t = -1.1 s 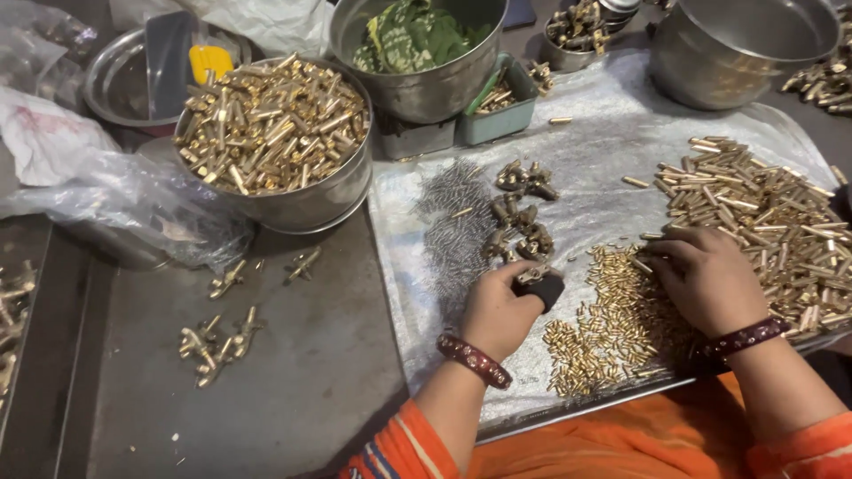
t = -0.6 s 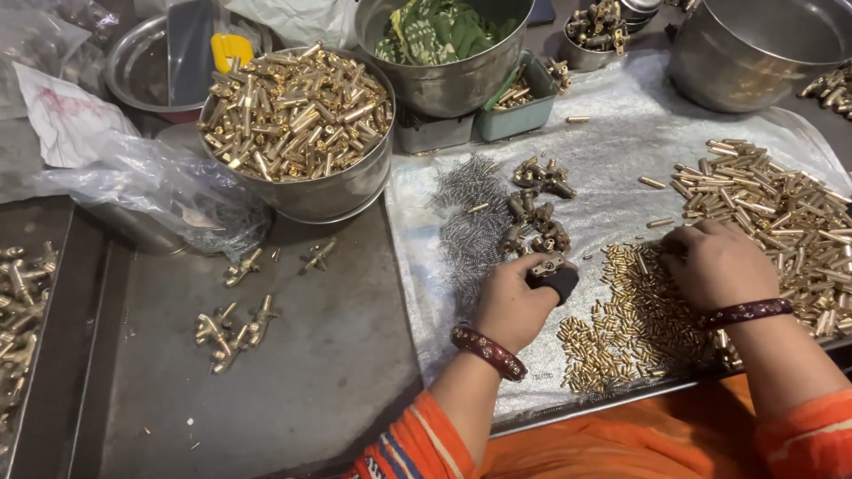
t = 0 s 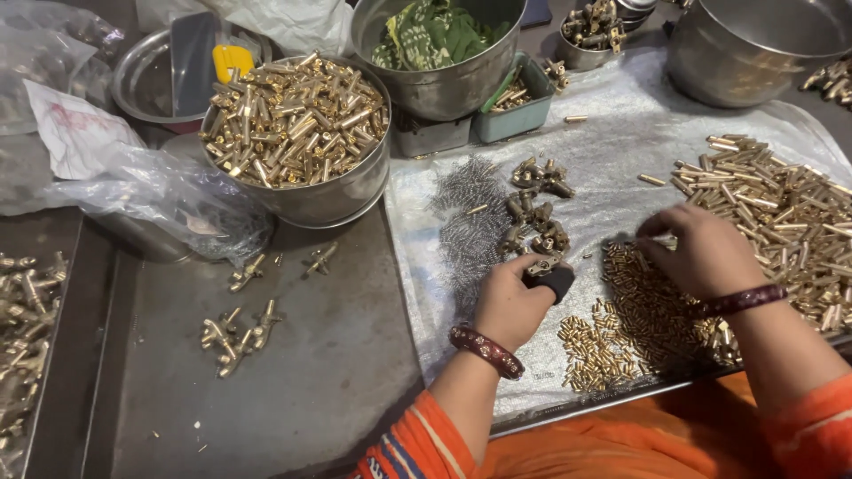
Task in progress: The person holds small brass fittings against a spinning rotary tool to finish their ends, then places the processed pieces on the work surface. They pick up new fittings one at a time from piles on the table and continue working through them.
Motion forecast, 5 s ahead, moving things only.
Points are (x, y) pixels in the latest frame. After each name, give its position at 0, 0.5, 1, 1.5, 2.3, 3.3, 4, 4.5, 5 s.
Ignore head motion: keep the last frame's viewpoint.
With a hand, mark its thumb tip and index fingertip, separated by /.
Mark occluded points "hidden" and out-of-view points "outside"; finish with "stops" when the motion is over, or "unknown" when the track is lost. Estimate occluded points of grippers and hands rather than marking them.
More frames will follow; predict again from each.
brass fitting with flange: (541, 267) (526, 258) (533, 264) (553, 283) (557, 303) (558, 291) (546, 290) (554, 293) (536, 292)
short brass tube: hidden (555, 249) (580, 249) (562, 267) hidden hidden hidden hidden hidden
left hand: (558, 279)/(557, 263) (535, 281)/(536, 253) (541, 283)/(544, 258) (556, 306)/(563, 277) (575, 282)/(581, 301) (549, 285)/(562, 283) (544, 259)/(556, 282) (551, 269)/(562, 283) (529, 264)/(546, 277)
right hand: (640, 244)/(646, 231) (574, 259)/(572, 248) (605, 241)/(594, 225) (579, 267)/(571, 253) (581, 286)/(568, 272) (579, 284)/(577, 261) (570, 291)/(569, 273) (573, 294)/(573, 270) (570, 292)/(563, 269)

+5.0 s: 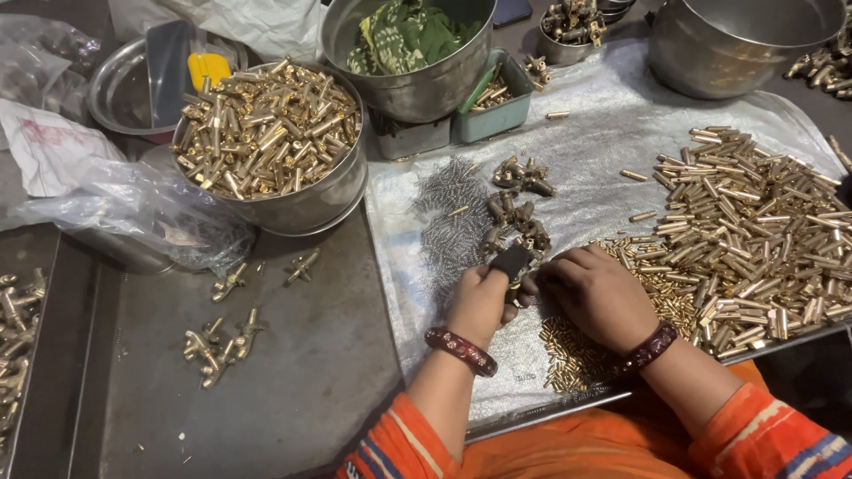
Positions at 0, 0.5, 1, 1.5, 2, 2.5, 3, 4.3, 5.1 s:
brass fitting with flange: (519, 294) (512, 286) (516, 279) (525, 276) (528, 277) (535, 286) (536, 241) (525, 248) (525, 248)
brass fitting with flange: hidden hidden hidden hidden hidden hidden hidden (503, 256) (473, 327)
left hand: (511, 267)/(529, 279) (505, 251)/(522, 272) (508, 257)/(523, 274) (508, 259)/(523, 282) (510, 264)/(527, 284) (515, 282)/(533, 292) (525, 278)/(535, 287) (501, 286)/(503, 253) (470, 343)/(477, 319)
right hand: (553, 294)/(546, 271) (534, 317)/(528, 298) (537, 299)/(534, 279) (536, 290)/(537, 274) (543, 290)/(543, 275) (538, 299)/(542, 283) (549, 255)/(540, 231) (605, 266)/(598, 246) (541, 296)/(527, 282)

